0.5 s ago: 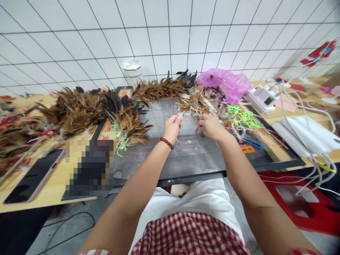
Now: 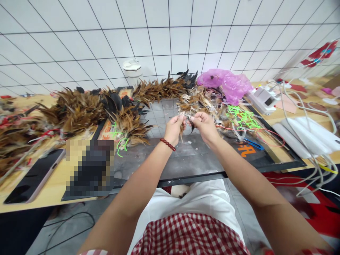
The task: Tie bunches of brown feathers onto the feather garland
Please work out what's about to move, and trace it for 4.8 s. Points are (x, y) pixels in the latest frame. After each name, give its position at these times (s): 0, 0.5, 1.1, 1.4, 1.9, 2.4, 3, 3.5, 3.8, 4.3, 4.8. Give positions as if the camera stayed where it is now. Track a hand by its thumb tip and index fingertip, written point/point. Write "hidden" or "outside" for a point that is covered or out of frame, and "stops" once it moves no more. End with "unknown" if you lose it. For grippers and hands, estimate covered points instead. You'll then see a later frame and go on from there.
small bunch of brown feathers: (182, 125) (186, 129) (187, 129) (189, 131) (185, 127) (184, 126) (187, 125) (187, 129) (187, 128) (189, 131) (187, 128)
left hand: (185, 115)/(186, 119) (190, 116)/(190, 122) (194, 119)/(192, 128) (196, 120)/(197, 125) (188, 115)/(188, 119) (187, 116)/(187, 121) (189, 122)/(190, 127) (193, 119)/(192, 125) (192, 119)/(191, 124) (197, 121)/(195, 127) (193, 120)/(191, 127)
right hand: (191, 118)/(195, 118) (188, 118)/(192, 121) (193, 117)/(187, 117) (193, 117)/(194, 121) (190, 120)/(193, 121) (195, 114)/(197, 121) (196, 114)/(197, 117) (193, 118)/(193, 121) (195, 114)/(195, 115) (193, 118)/(192, 122) (198, 112)/(199, 118)

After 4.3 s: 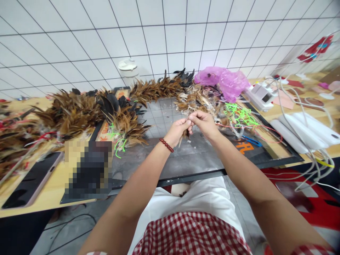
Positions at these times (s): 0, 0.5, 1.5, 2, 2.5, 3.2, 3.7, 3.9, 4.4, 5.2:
small bunch of brown feathers: (186, 130) (184, 127) (175, 123) (183, 128) (183, 128) (186, 129) (181, 127) (181, 126) (178, 124) (175, 124)
left hand: (194, 120)/(193, 126) (190, 118)/(188, 126) (176, 114)/(177, 119) (187, 117)/(188, 123) (188, 116)/(187, 124) (193, 119)/(191, 127) (183, 116)/(184, 121) (185, 116)/(185, 122) (180, 113)/(180, 119) (171, 111)/(173, 117)
right hand: (190, 116)/(190, 121) (195, 111)/(196, 117) (198, 113)/(200, 116) (189, 116)/(192, 120) (192, 112)/(192, 115) (188, 117)/(191, 120) (222, 107)/(217, 104) (221, 114)/(217, 109) (199, 122)/(199, 119) (194, 121)/(194, 120)

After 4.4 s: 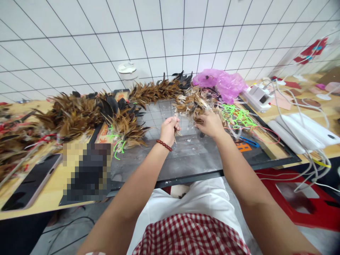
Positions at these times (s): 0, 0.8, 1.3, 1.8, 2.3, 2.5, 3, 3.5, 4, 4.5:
small bunch of brown feathers: (176, 126) (173, 126) (171, 125) (182, 126) (183, 127) (183, 128) (180, 126) (176, 125) (173, 123) (178, 125)
left hand: (178, 115)/(178, 121) (169, 113)/(171, 119) (167, 112)/(170, 118) (184, 117)/(184, 121) (185, 120)/(186, 123) (186, 119)/(187, 123) unknown
right hand: (197, 124)/(197, 120) (191, 122)/(192, 122) (190, 122)/(188, 123) (186, 122)/(184, 123) (194, 116)/(193, 118) (188, 122)/(188, 125) (197, 113)/(196, 114) (189, 125)/(188, 124) (186, 123)/(183, 118) (186, 117)/(184, 118)

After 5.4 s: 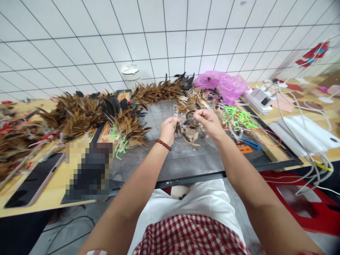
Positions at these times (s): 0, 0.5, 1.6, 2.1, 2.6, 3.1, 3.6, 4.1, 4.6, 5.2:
small bunch of brown feathers: (177, 127) (184, 130) (185, 130) (177, 128) (173, 125) (178, 127) (183, 127) (185, 129) (185, 130) (178, 127)
left hand: (179, 118)/(180, 121) (190, 122)/(188, 131) (191, 122)/(190, 128) (180, 115)/(180, 120) (172, 112)/(172, 116) (178, 115)/(178, 119) (187, 119)/(186, 123) (189, 121)/(188, 126) (191, 123)/(189, 129) (177, 115)/(179, 121)
right hand: (194, 116)/(194, 118) (191, 119)/(190, 121) (189, 121)/(187, 121) (183, 133)/(184, 131) (195, 113)/(198, 116) (186, 128)/(183, 128) (189, 118)/(189, 120) (188, 121)/(189, 121) (188, 121)/(188, 123) (191, 138)/(191, 139)

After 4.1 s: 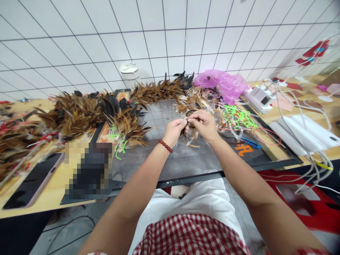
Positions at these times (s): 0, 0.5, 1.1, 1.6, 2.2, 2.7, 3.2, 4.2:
small bunch of brown feathers: (185, 128) (185, 129) (178, 127) (183, 126) (174, 126) (173, 124) (174, 125) (181, 127)
left hand: (189, 120)/(188, 126) (191, 122)/(190, 128) (178, 115)/(179, 121) (185, 116)/(185, 120) (171, 112)/(173, 117) (173, 112)/(174, 118) (175, 114)/(177, 119) (182, 116)/(184, 121)
right hand: (189, 120)/(189, 121) (188, 121)/(188, 122) (191, 137)/(191, 139) (185, 121)/(190, 120) (191, 125)/(184, 124) (190, 120)/(190, 124) (191, 118)/(190, 119) (182, 122)/(185, 125)

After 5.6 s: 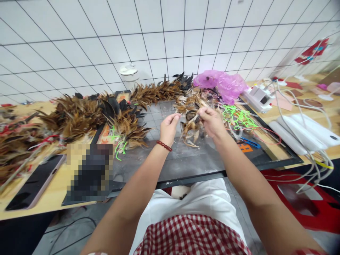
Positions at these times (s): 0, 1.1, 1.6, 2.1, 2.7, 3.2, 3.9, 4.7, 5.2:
small bunch of brown feathers: (177, 123) (185, 128) (184, 129) (183, 129) (183, 126) (183, 127) (182, 128) (191, 130) (182, 127)
neon green tie string: hidden hidden hidden (235, 96) (187, 113) (188, 118) (182, 124) (190, 127) (181, 122)
left hand: (180, 115)/(180, 116) (191, 122)/(189, 128) (186, 120)/(185, 126) (184, 120)/(184, 125) (185, 119)/(185, 125) (185, 119)/(184, 125) (176, 120)/(179, 125) (192, 130)/(191, 137) (180, 120)/(183, 123)
right hand: (199, 111)/(200, 113) (187, 119)/(187, 122) (232, 121)/(228, 120) (236, 89)/(235, 92) (185, 112)/(187, 110) (181, 118)/(183, 119) (191, 122)/(187, 124) (189, 122)/(186, 125) (186, 126)/(185, 129)

